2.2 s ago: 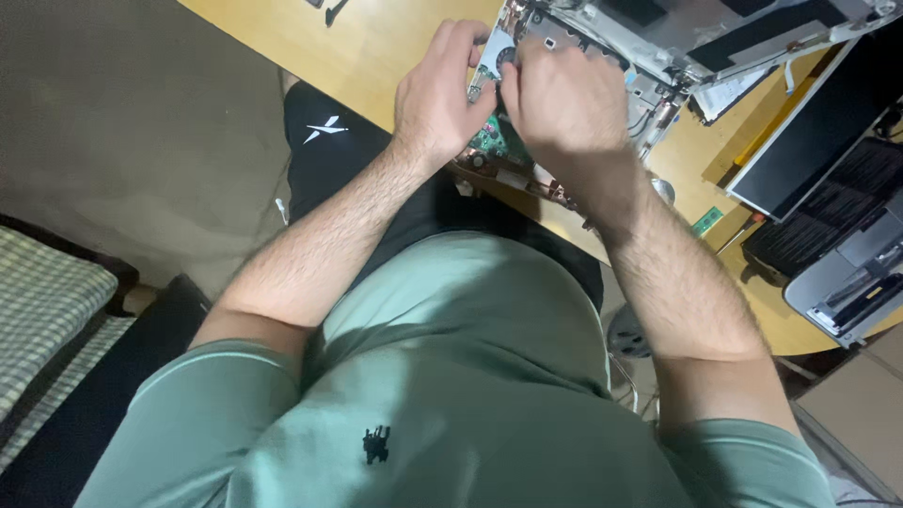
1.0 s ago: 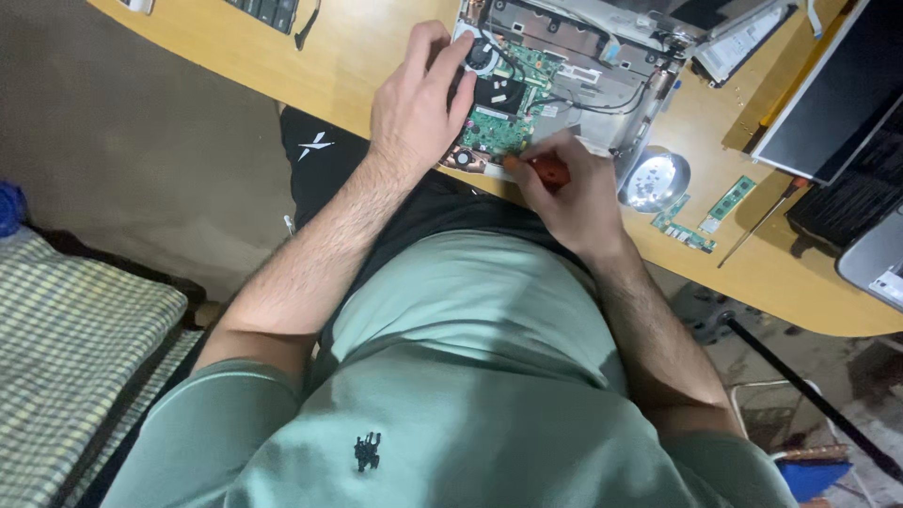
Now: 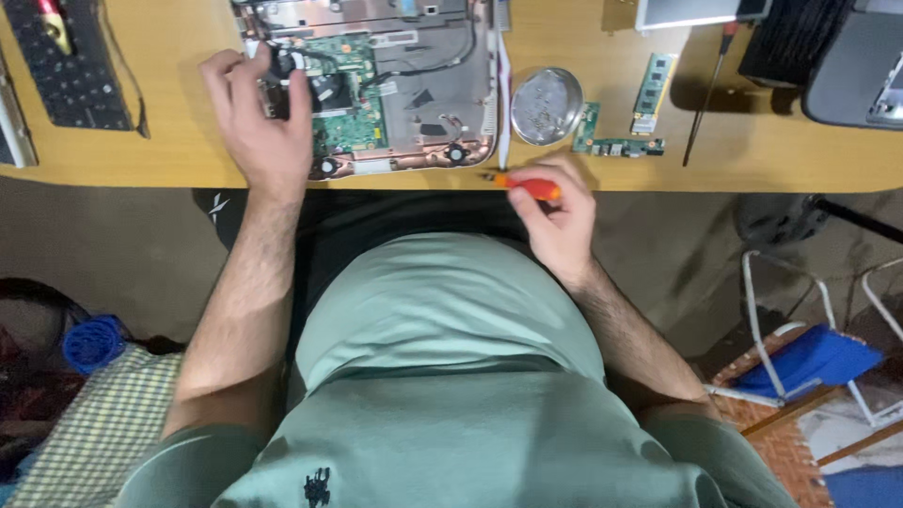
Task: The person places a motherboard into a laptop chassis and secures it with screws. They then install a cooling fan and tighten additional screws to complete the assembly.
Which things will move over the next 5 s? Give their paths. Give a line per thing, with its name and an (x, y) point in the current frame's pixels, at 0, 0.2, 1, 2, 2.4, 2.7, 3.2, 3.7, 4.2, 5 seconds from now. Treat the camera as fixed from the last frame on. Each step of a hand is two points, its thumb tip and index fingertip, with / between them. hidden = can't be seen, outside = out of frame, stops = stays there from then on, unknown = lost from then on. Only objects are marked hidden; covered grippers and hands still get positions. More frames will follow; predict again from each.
orange-handled screwdriver: (526, 185) (583, 163) (584, 127) (487, 111) (479, 109) (482, 107) (484, 112) (479, 127) (478, 140) (466, 160)
left hand: (299, 69)/(271, 57) (295, 66)/(275, 57) (294, 69)/(274, 54) (317, 112)/(315, 102) (394, 160)/(385, 140) (395, 151)/(393, 126) (411, 153)/(398, 122) (406, 158)/(410, 135) (402, 152)/(410, 141) (405, 152)/(414, 145)
right hand: (512, 185)/(513, 176) (573, 155)/(574, 151) (569, 115)/(577, 113) (478, 105)/(472, 107) (475, 104)/(472, 102) (482, 103)/(476, 104) (484, 102)/(482, 108) (464, 119)/(475, 116) (449, 138)/(495, 96) (427, 159)/(482, 122)

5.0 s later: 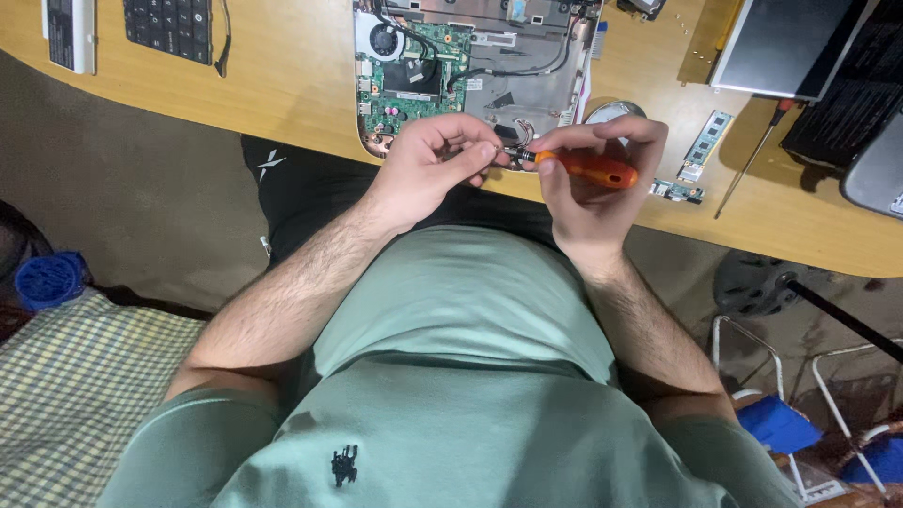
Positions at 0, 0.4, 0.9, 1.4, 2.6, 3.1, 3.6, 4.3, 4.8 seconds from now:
orange-handled screwdriver: (576, 165) (567, 175) (563, 170) (474, 70) outside outside outside outside outside
left hand: (495, 149)/(504, 144) (491, 152)/(498, 148) (480, 150)/(493, 146) (417, 100)/(380, 41) (368, 55)/(371, 25) (363, 62)/(364, 20) (357, 61)/(362, 19) (369, 51)/(365, 20) (357, 54)/(363, 22)
right hand: (539, 157)/(599, 134) (527, 163)/(585, 143) (525, 160)/(576, 138) (433, 77)/(472, 38) outside outside outside outside outside

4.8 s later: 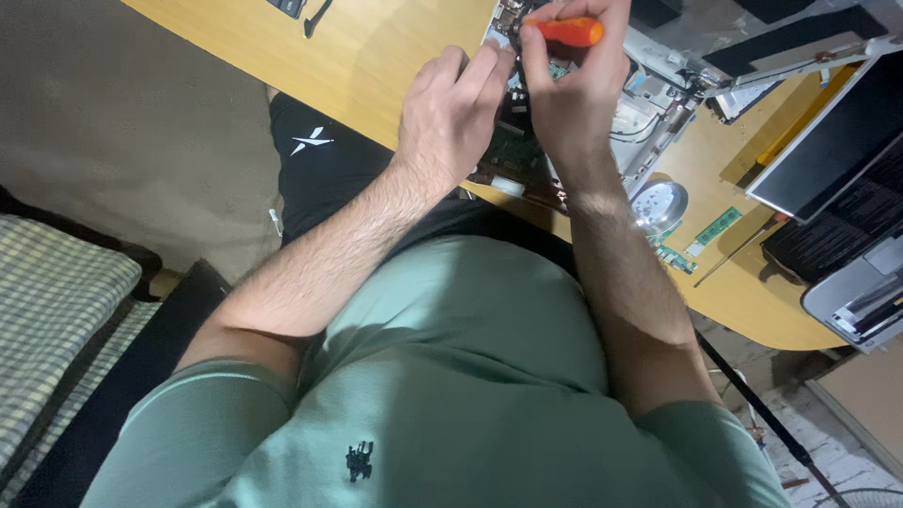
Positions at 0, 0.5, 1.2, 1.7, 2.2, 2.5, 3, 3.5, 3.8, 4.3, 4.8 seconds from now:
orange-handled screwdriver: (562, 30) (560, 32) (518, 35) (515, 34) (516, 33) (516, 33) (523, 32) (530, 31) (527, 32) (523, 34) (519, 36)
right hand: (526, 24)/(557, 17) (526, 24)/(560, 21) (526, 25)/(536, 40) (523, 20)/(543, 28) (514, 8)/(554, 30) (526, 23)/(546, 28) outside/(562, 16) (519, 25)/outside (523, 5)/(555, 5) outside/(553, 1) (521, 27)/(536, 28)

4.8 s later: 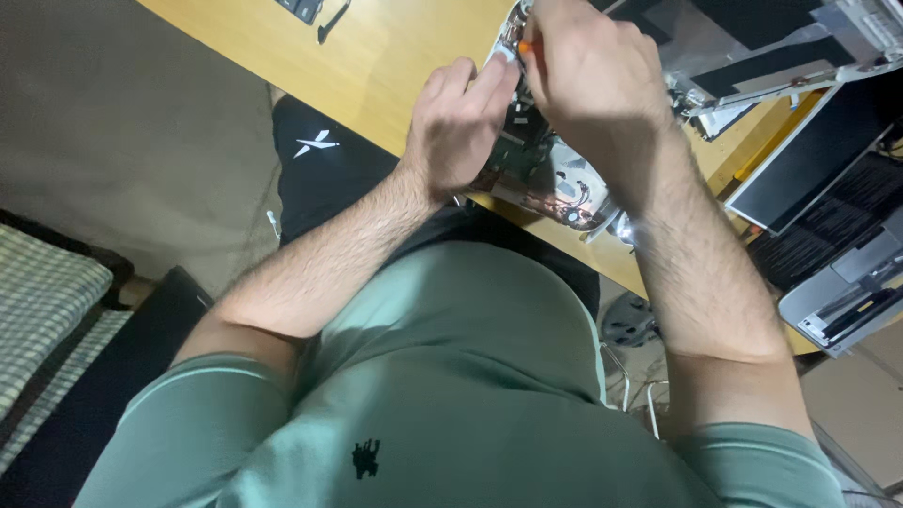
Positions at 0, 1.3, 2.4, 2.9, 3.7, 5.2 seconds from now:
orange-handled screwdriver: (525, 49) hidden (577, 114) (570, 95) (559, 92) (563, 86)
left hand: (488, 76)/(508, 59) (499, 87)/(510, 67) (516, 128)/(525, 95) (515, 115)/(533, 88) (518, 105)/(530, 82) (510, 110)/(528, 81)
right hand: (528, 41)/(541, 43) (545, 40)/(543, 44) (546, 105)/(562, 96) (573, 101)/(565, 68) (543, 82)/(551, 76) (542, 77)/(553, 80)

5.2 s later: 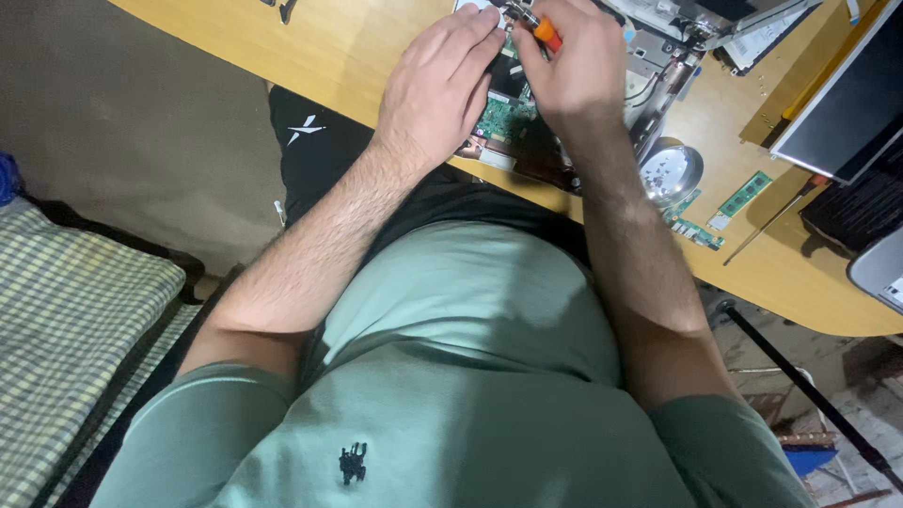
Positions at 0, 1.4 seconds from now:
orange-handled screwdriver: (545, 32) (524, 34)

